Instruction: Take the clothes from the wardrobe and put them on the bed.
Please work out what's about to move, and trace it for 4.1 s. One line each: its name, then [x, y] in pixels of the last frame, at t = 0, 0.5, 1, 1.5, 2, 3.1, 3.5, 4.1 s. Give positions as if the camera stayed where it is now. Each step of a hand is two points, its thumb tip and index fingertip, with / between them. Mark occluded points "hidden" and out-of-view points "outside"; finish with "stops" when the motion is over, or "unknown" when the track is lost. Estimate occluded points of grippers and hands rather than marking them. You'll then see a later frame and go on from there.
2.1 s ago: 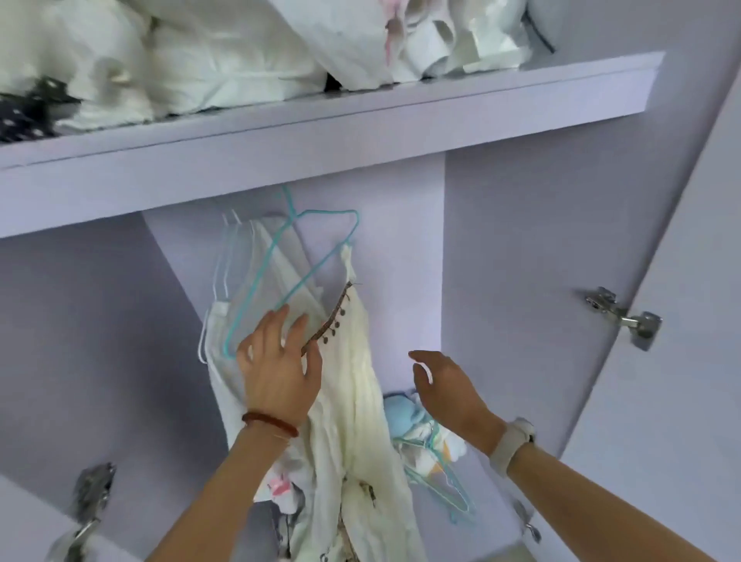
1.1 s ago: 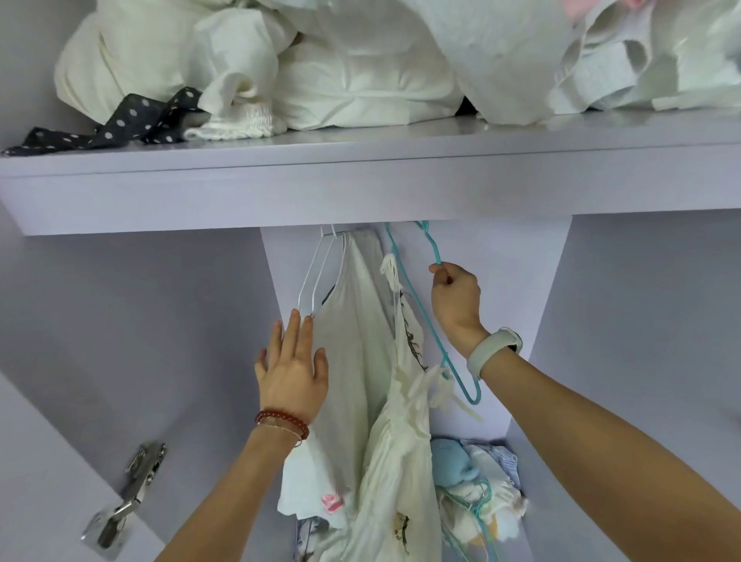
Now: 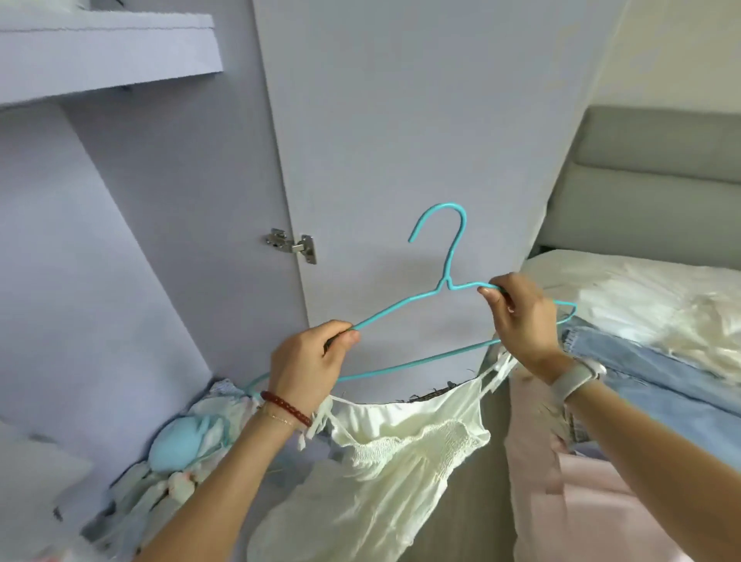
cream strappy dress on teal hanger: [376, 481] [609, 477] [622, 417] [577, 291] [633, 252] [612, 313] [602, 305] [602, 305]
left hand: [353, 327]/[354, 337] [636, 316]/[635, 325] [637, 245]/[624, 230] [653, 192]/[638, 170] [733, 223]/[725, 203] [655, 317]/[653, 306] [668, 296]/[664, 281] [501, 398]/[491, 377]
right hand: [482, 280]/[487, 290] outside outside outside outside [736, 345]/outside [721, 314]/[730, 305] [548, 411]/[538, 398]

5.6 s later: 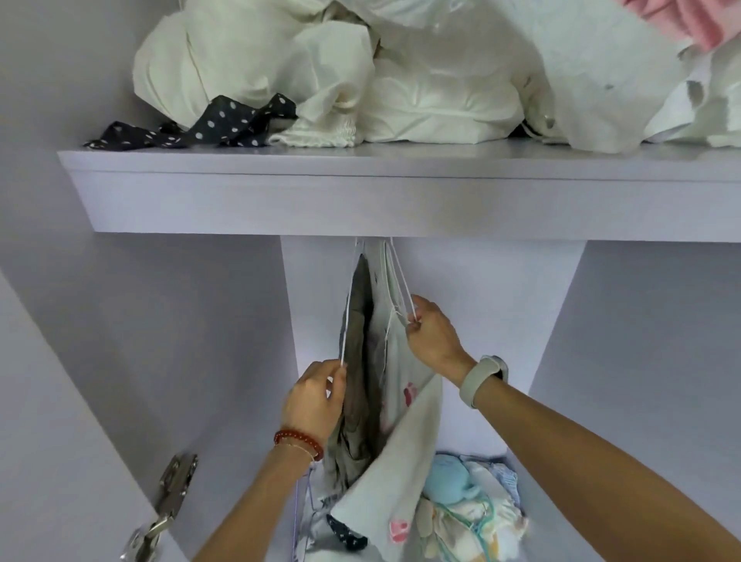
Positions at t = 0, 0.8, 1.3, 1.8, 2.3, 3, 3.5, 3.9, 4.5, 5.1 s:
white T-shirt with pink paw print on hanger: [399, 417] outside outside hidden hidden hidden hidden hidden hidden hidden
gray-brown camouflage trousers on hanger: [357, 382] [342, 402] stops
left hand: [339, 367]/[344, 365] [488, 447]/[483, 403] outside unknown
right hand: [413, 318]/[407, 295] [580, 548]/[574, 557] unknown

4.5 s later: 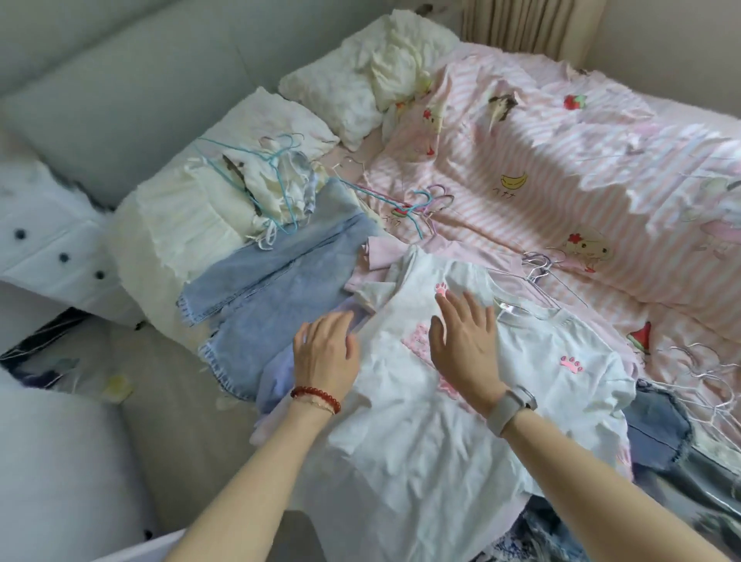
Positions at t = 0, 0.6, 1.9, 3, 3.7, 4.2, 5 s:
gray-brown camouflage trousers on hanger: outside outside hidden outside outside outside [26, 356]
left hand: [347, 342]/[349, 321] outside unknown
right hand: [437, 321]/[439, 298] outside unknown

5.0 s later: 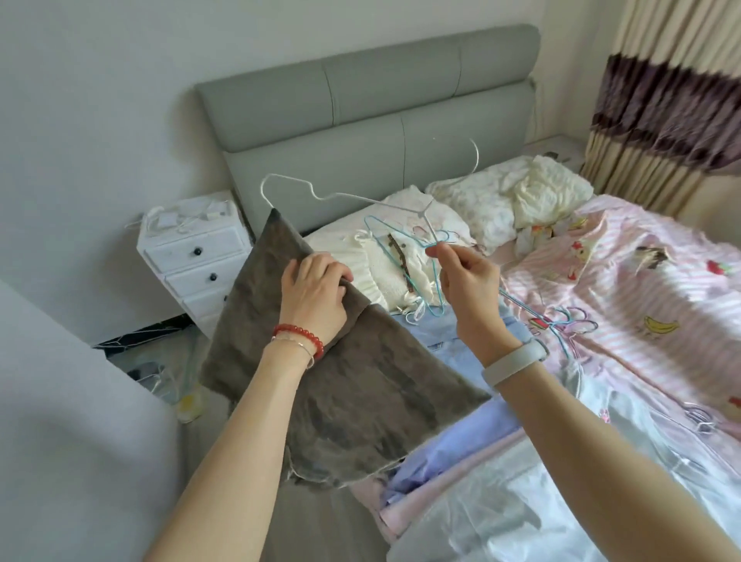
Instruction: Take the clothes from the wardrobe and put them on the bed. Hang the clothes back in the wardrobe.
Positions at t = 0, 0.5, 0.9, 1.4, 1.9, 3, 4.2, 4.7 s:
gray-brown camouflage trousers on hanger: [336, 377] [443, 344] [437, 360] [439, 352] stops
left hand: [337, 286]/[347, 276] [458, 305]/[456, 285] [459, 360]/[450, 340] [454, 350]/[448, 333] [479, 481]/[479, 449] outside outside outside
right hand: [438, 245]/[424, 253] [543, 264]/[534, 266] [538, 310]/[534, 311] [504, 331]/[509, 314] [541, 499]/[547, 474] outside outside outside

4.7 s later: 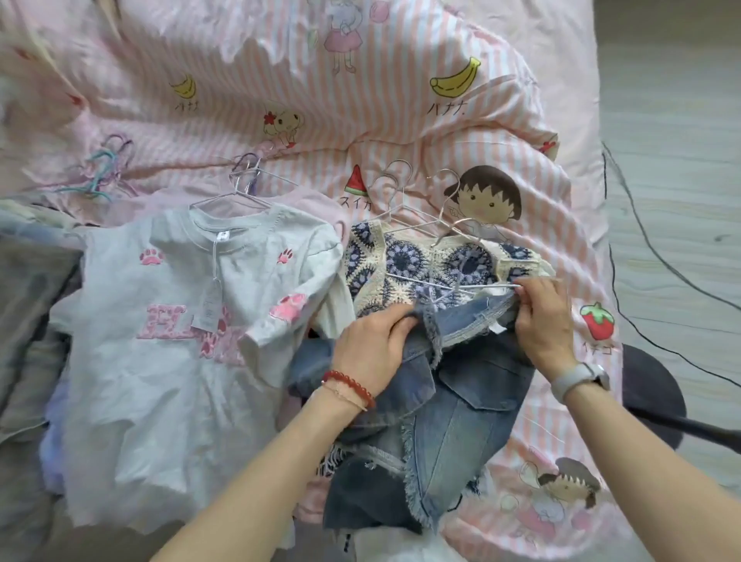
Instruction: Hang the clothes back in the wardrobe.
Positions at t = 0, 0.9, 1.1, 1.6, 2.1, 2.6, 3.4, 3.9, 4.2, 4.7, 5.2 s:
frayed denim jacket on hanger: [423, 388] outside hidden hidden hidden hidden hidden hidden hidden hidden outside
left hand: [408, 314]/[416, 304] outside outside unknown
right hand: [522, 289]/[515, 286] outside outside unknown

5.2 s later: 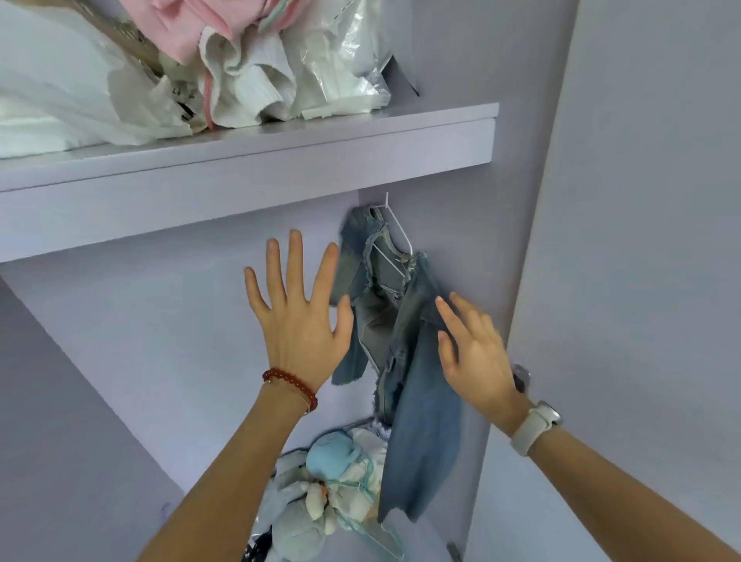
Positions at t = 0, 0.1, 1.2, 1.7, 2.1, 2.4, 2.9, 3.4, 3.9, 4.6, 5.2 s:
blue and cream crochet cardigan on hanger: hidden hidden hidden hidden hidden hidden hidden hidden outside [278, 545] [349, 349]
left hand: [339, 290]/[325, 239] [373, 352]/[363, 306] unknown
right hand: [445, 332]/[443, 302] [465, 388]/[464, 354] unknown

